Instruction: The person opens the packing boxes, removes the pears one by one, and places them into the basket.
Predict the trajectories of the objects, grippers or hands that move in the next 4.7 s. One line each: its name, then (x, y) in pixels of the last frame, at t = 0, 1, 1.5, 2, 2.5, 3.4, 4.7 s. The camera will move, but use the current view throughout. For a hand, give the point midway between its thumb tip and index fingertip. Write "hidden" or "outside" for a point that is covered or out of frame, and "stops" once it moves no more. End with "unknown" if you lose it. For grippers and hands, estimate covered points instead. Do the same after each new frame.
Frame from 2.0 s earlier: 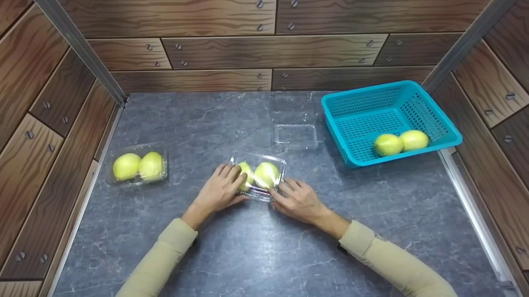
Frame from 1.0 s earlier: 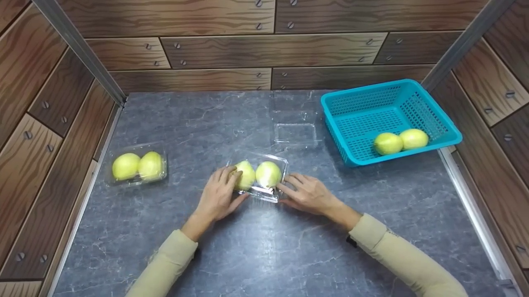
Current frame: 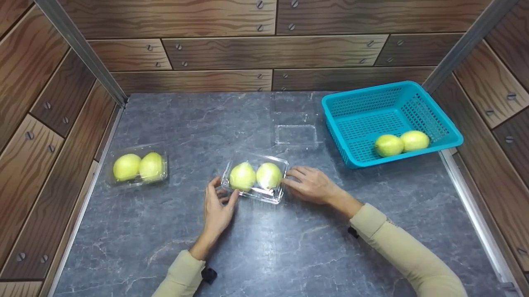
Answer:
left hand: (237, 186) (247, 197) (250, 197) stops
right hand: (291, 186) (292, 185) (292, 186) (291, 189) (289, 195) (285, 198) (287, 199)

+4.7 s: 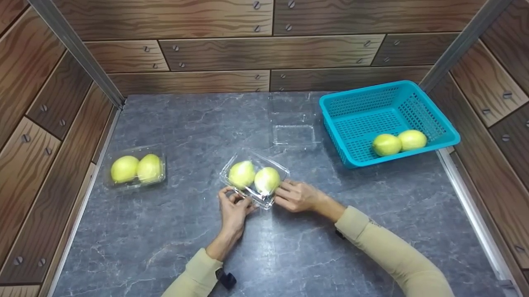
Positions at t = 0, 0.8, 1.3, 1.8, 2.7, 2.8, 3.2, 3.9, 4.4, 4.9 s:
left hand: (251, 196) (253, 196) (252, 196) (252, 197) (237, 183) (236, 182) (230, 174) (233, 163) (239, 162) (241, 163)
right hand: (286, 199) (286, 198) (287, 192) (292, 182) (297, 178) stops

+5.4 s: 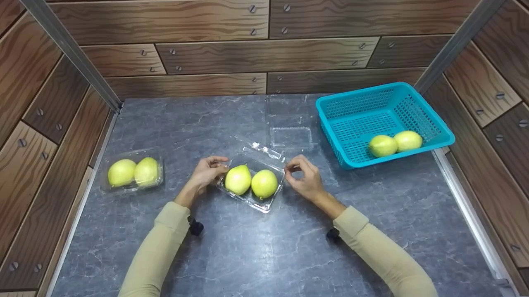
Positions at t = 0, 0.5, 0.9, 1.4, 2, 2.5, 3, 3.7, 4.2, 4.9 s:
clear plastic clamshell box: (252, 176) (251, 176) (250, 177) (247, 177) (242, 178) (238, 178) stops
yellow-green pear: (264, 184) (263, 185) (262, 186) (259, 188) (254, 191) (250, 192) stops
yellow-green pear: (238, 180) (236, 183) (234, 187) (232, 191) (228, 196) (224, 200) stops
left hand: (237, 169) (235, 174) (232, 179) (229, 184) (224, 190) (220, 194) (219, 196) (218, 196) (218, 193) (218, 191)
right hand: (294, 173) (292, 169) (290, 166) (286, 160) (281, 156) (276, 156) (272, 156) (272, 157) stops

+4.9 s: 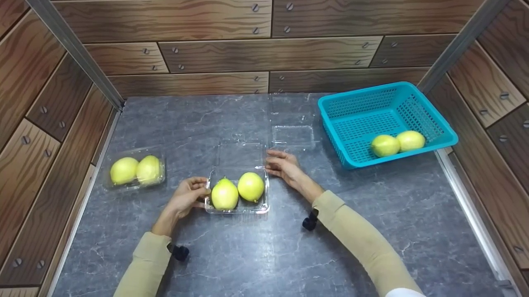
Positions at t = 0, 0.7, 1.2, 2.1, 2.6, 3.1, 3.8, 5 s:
right hand: (275, 160) (281, 172) (282, 180) (266, 190) (260, 195) (256, 197) (254, 198) (261, 191)

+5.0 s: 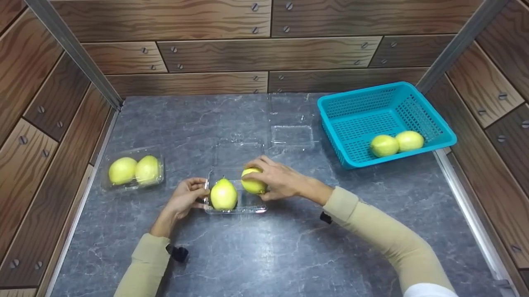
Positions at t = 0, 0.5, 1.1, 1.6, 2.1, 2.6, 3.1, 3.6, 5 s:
yellow-green pear: (254, 181) (271, 179) (299, 168) (326, 159) (350, 144) (359, 142) (357, 144) (354, 145) (359, 149)
right hand: (260, 191) (276, 190) (302, 179) (326, 169) (350, 153) (358, 149) (357, 148) (354, 151) (353, 148)

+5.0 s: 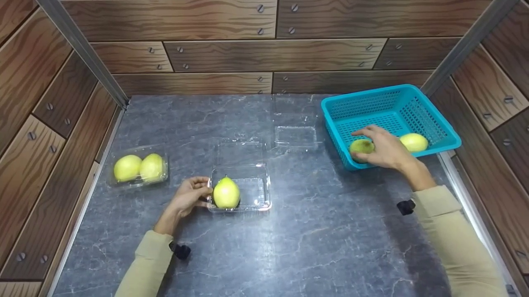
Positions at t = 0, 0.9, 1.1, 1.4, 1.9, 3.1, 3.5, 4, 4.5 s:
right hand: (356, 149) (314, 165) (304, 170) (291, 177) (273, 184) (245, 199) (241, 200) (235, 200) (232, 200)

